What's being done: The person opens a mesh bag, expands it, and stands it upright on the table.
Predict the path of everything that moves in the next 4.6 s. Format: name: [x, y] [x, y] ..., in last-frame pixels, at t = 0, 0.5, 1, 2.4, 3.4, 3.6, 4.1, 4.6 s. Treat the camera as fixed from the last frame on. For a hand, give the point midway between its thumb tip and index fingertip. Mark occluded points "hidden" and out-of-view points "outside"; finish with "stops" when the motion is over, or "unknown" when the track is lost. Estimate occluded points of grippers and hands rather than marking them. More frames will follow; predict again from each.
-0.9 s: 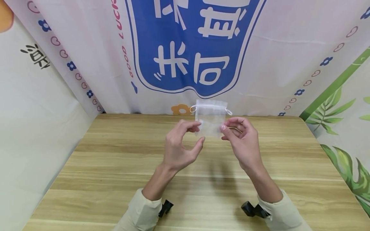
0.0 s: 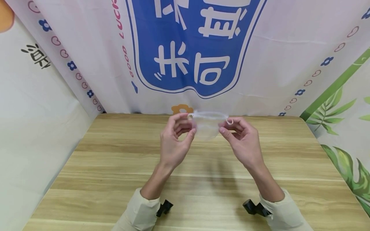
white mesh drawstring bag: [208, 124] [208, 128] [208, 131] [206, 140] [201, 147] [202, 148] [202, 149] [203, 151]
left hand: [187, 123] [191, 126] [192, 130] [193, 141] [187, 143] [187, 141] [192, 147] [193, 152]
right hand: [217, 127] [213, 132] [214, 134] [208, 139] [207, 142] [207, 141] [204, 148] [201, 148]

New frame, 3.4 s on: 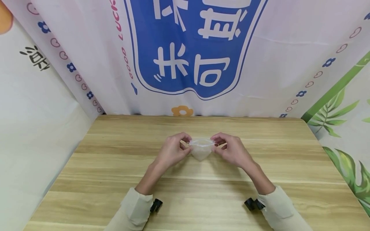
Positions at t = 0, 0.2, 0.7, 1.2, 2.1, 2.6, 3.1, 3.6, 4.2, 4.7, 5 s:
left hand: [187, 145] [187, 143] [192, 149] [193, 155] [192, 151] [191, 148] [190, 148] [193, 148] [188, 147] [188, 150] [190, 151]
right hand: [207, 144] [207, 143] [204, 150] [201, 150] [201, 156] [200, 159] [202, 152] [202, 151] [206, 143] [205, 149] [203, 150]

